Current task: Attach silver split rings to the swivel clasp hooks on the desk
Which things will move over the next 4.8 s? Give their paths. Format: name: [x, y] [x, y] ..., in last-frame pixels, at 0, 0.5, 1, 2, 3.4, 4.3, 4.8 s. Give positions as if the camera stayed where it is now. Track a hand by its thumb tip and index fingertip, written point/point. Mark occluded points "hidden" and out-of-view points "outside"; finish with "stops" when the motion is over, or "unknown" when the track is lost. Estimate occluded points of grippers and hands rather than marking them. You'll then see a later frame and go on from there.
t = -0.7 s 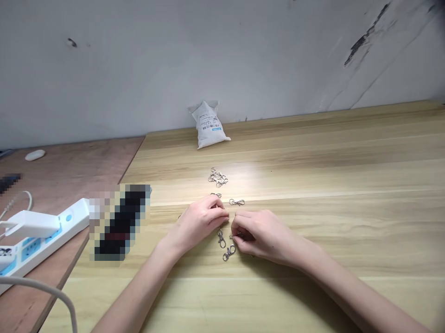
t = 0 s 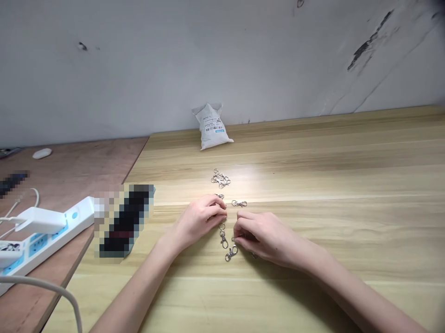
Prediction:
small silver split ring: [226, 216] [227, 209] [225, 207] [234, 215] [235, 217] stops
left hand: [225, 214]/[227, 218] [226, 211]/[229, 213] [221, 207]/[225, 204] [229, 216]/[230, 218] [234, 219]/[235, 217] [233, 222]/[232, 222] [228, 213]/[229, 219]
right hand: [242, 235]/[240, 239] [238, 237]/[240, 245] [239, 225]/[235, 229] [244, 215]/[242, 217] [240, 218]/[233, 218] [238, 219]/[231, 221] [241, 219]/[236, 224]

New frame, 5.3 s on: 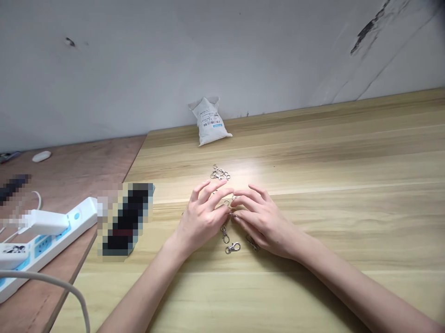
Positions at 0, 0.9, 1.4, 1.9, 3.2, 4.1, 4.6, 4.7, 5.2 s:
silver swivel clasp hook: [225, 234] [225, 234] [225, 234] [224, 219] [234, 207] [239, 211] stops
small silver split ring: [232, 213] [231, 204] [227, 204] [220, 196] [230, 206] [237, 214] [236, 213] [233, 210] [235, 213]
left hand: [225, 206]/[229, 213] [224, 206]/[228, 203] [226, 203]/[226, 206] [218, 198]/[219, 200] [228, 207]/[231, 208] [236, 214]/[237, 215] [235, 214]/[235, 214] [232, 210]/[233, 211] [235, 215]/[238, 216]
right hand: [240, 216]/[233, 220] [245, 205]/[238, 202] [225, 232]/[227, 227] [229, 221]/[231, 221] [238, 206]/[236, 207] [238, 210]/[234, 211] [239, 208]/[232, 210] [238, 208]/[231, 209] [235, 210]/[232, 212]

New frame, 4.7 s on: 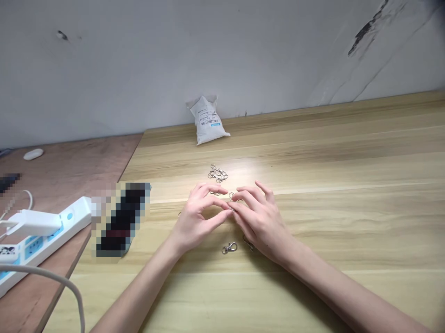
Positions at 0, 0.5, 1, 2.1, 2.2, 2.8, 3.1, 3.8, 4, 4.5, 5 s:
left hand: [230, 211]/[231, 212] [232, 216]/[235, 216] [230, 214]/[237, 209] [230, 213]/[229, 209] [230, 215]/[230, 209] [229, 215]/[231, 216] [227, 213]/[231, 214] [223, 211]/[236, 209] [225, 211]/[232, 214] [225, 211]/[227, 214] [228, 241]/[215, 234]
right hand: [235, 208]/[229, 209] [232, 210]/[230, 213] [234, 212]/[227, 207] [233, 211]/[227, 211] [232, 213]/[229, 215] [231, 216]/[230, 222] [233, 212]/[231, 219] [237, 210]/[236, 224] [234, 215]/[236, 229] [236, 207]/[237, 220] [240, 202]/[242, 212]

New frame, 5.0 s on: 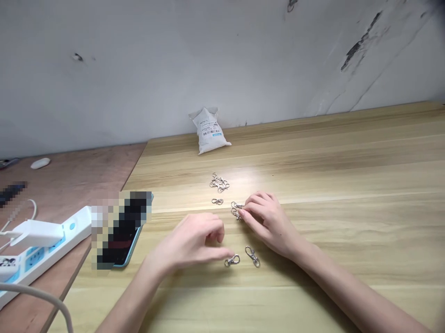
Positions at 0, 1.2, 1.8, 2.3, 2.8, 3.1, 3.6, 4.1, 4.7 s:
silver swivel clasp hook: [232, 261] [234, 228] stops
left hand: [231, 253]/[218, 244] [228, 225]/[233, 223] [229, 226]/[229, 227] [228, 228]/[236, 229] [227, 225]/[238, 227] [227, 226]/[237, 227] [230, 230]/[237, 231] stops
right hand: [242, 211]/[245, 222] [239, 226]/[235, 231] [239, 228]/[237, 233] [238, 227]/[243, 239] [239, 227]/[243, 239] [238, 228]/[241, 238] stops

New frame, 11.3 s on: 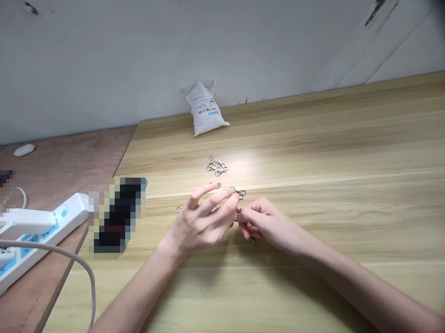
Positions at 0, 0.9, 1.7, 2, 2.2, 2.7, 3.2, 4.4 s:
left hand: [234, 210]/[238, 211] [226, 205]/[229, 207] [226, 208]/[228, 211] [226, 209]/[228, 212] [226, 209]/[228, 213] [228, 211]/[229, 216] [228, 210]/[229, 215] [231, 207]/[235, 210]
right hand: [239, 218]/[250, 240] [238, 211]/[231, 212] [239, 215]/[233, 216] [239, 214]/[235, 219] [238, 213]/[234, 216] [238, 215]/[244, 224] [237, 214]/[241, 222] [238, 208]/[245, 215]

